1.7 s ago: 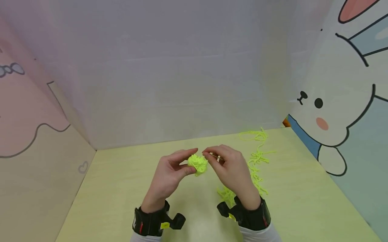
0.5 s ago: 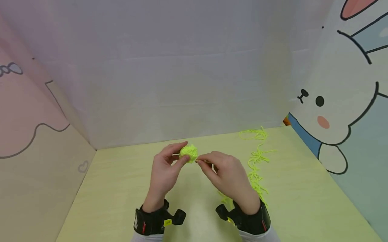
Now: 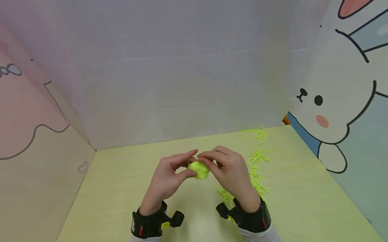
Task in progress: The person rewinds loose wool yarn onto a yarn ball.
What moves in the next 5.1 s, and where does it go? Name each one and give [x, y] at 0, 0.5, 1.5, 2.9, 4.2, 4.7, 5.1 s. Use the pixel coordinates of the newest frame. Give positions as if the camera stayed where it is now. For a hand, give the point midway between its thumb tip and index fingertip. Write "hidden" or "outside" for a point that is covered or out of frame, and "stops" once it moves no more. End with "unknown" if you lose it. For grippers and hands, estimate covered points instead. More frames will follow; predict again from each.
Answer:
neon yellow yarn ball: [199, 170] [201, 165] [190, 152] [197, 170] [197, 162] [199, 168] [198, 172]
left hand: [196, 162] [198, 160] [187, 153] [192, 170] [195, 162] [197, 169] [194, 172]
right hand: [199, 160] [202, 154] [196, 165] [199, 160] [201, 169] [203, 161] [199, 162]

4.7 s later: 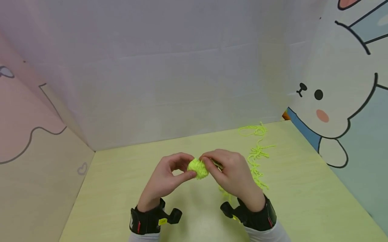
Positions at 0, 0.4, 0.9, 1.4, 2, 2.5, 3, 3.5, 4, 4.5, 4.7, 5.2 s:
neon yellow yarn ball: [198, 168] [197, 173] [189, 159] [179, 149] [189, 157] [196, 171] [195, 169] [186, 158] [184, 152] [191, 162] [194, 167] [195, 176]
left hand: [196, 169] [193, 172] [185, 160] [177, 150] [187, 158] [194, 171] [191, 170] [183, 159] [180, 154] [189, 161] [191, 166] [192, 174]
right hand: [202, 161] [197, 162] [195, 172] [194, 181] [196, 171] [200, 162] [199, 162] [194, 177] [195, 183] [199, 173] [201, 167] [199, 166]

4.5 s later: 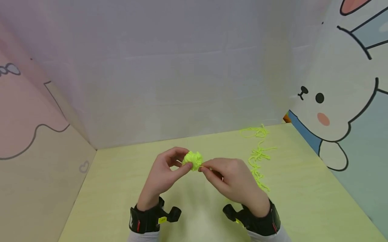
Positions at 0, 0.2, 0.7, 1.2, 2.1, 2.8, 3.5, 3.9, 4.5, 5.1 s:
neon yellow yarn ball: [193, 161] [196, 166] [197, 174] [192, 167] [190, 155] [196, 167] [198, 173] [194, 168] [185, 151] [194, 155]
left hand: [191, 160] [193, 165] [194, 173] [188, 167] [188, 154] [195, 165] [194, 172] [190, 168] [181, 152] [192, 156]
right hand: [201, 171] [203, 166] [201, 165] [199, 175] [198, 174] [202, 164] [202, 161] [202, 168] [193, 177] [196, 173]

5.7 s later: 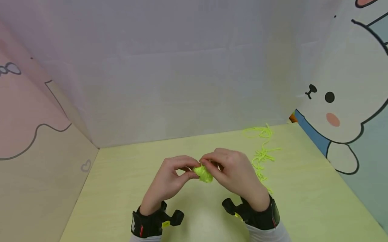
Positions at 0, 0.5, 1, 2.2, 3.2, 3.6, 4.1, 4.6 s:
neon yellow yarn ball: [203, 173] [200, 173] [190, 153] [201, 165] [199, 157] [201, 161] [180, 148] [188, 152]
left hand: [201, 172] [194, 169] [185, 154] [196, 162] [197, 154] [201, 162] [180, 147] [188, 152]
right hand: [201, 164] [200, 164] [192, 174] [201, 162] [206, 160] [204, 157] [196, 171] [194, 170]

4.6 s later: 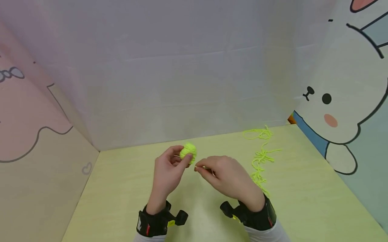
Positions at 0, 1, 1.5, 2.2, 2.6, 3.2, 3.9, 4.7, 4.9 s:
neon yellow yarn ball: [189, 153] [202, 168] [187, 152] [191, 155] [200, 168] [200, 172] [190, 148] [199, 158] [202, 163]
left hand: [189, 153] [200, 168] [185, 153] [188, 157] [198, 169] [196, 173] [187, 150] [196, 160] [200, 166]
right hand: [195, 171] [203, 159] [196, 170] [201, 167] [203, 161] [200, 159] [198, 174] [203, 163] [203, 161]

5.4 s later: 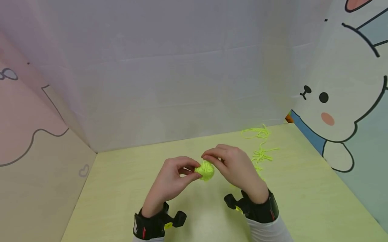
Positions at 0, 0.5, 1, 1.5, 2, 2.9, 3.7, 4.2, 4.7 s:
neon yellow yarn ball: [205, 171] [199, 162] [187, 150] [191, 154] [199, 164] [200, 166] [189, 147] [196, 152] [204, 165]
left hand: [201, 172] [194, 164] [183, 153] [188, 156] [196, 165] [195, 166] [185, 152] [193, 156] [200, 167]
right hand: [203, 160] [204, 163] [200, 172] [202, 167] [206, 161] [205, 160] [197, 178] [202, 164] [205, 160]

